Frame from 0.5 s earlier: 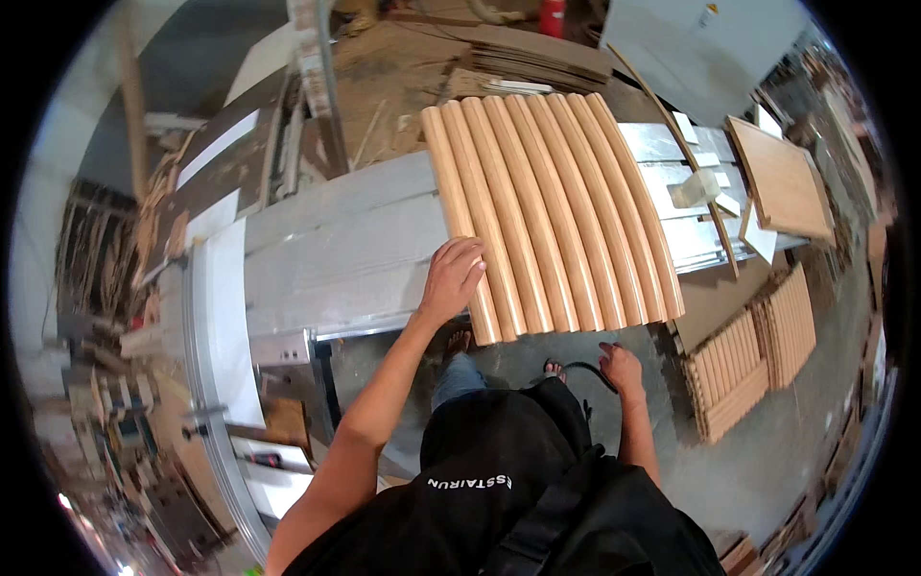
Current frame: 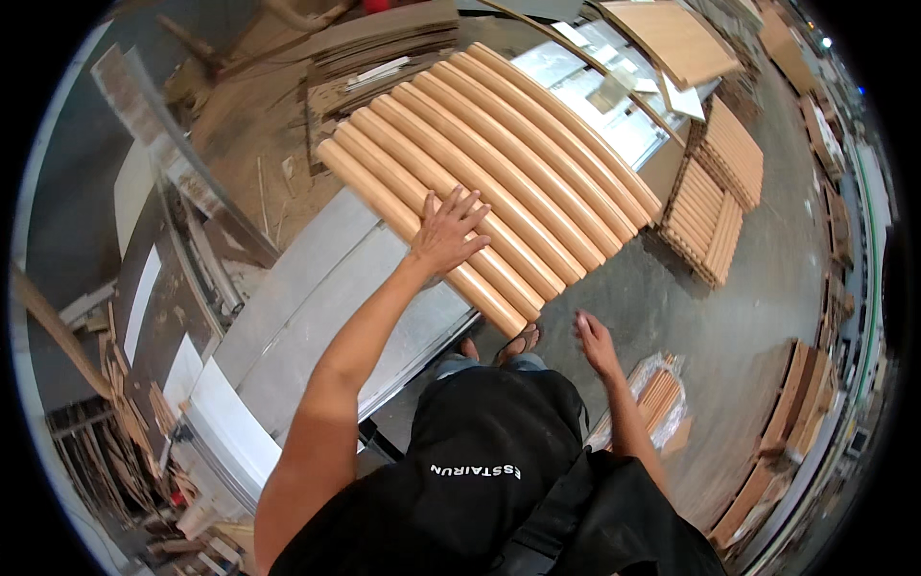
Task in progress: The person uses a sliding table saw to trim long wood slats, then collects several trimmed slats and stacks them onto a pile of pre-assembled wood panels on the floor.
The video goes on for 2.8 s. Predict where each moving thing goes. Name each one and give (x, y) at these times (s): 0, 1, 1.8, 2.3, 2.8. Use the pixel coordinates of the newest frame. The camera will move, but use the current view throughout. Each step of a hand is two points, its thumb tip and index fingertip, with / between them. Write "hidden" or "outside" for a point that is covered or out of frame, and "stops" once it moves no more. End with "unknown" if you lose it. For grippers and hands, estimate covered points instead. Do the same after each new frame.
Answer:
bunch of three rounded wooden slats: (429, 230) (472, 264) (474, 269) (542, 294) (701, 295)
left hand: (485, 238)/(484, 207) (458, 224)/(452, 192) (347, 164)/(372, 162) (372, 177)/(401, 169) (689, 151)/(675, 145)
right hand: (583, 322)/(579, 317) (613, 329)/(602, 314) (606, 328)/(594, 313) (651, 351)/(640, 333) (716, 377)/(711, 360)

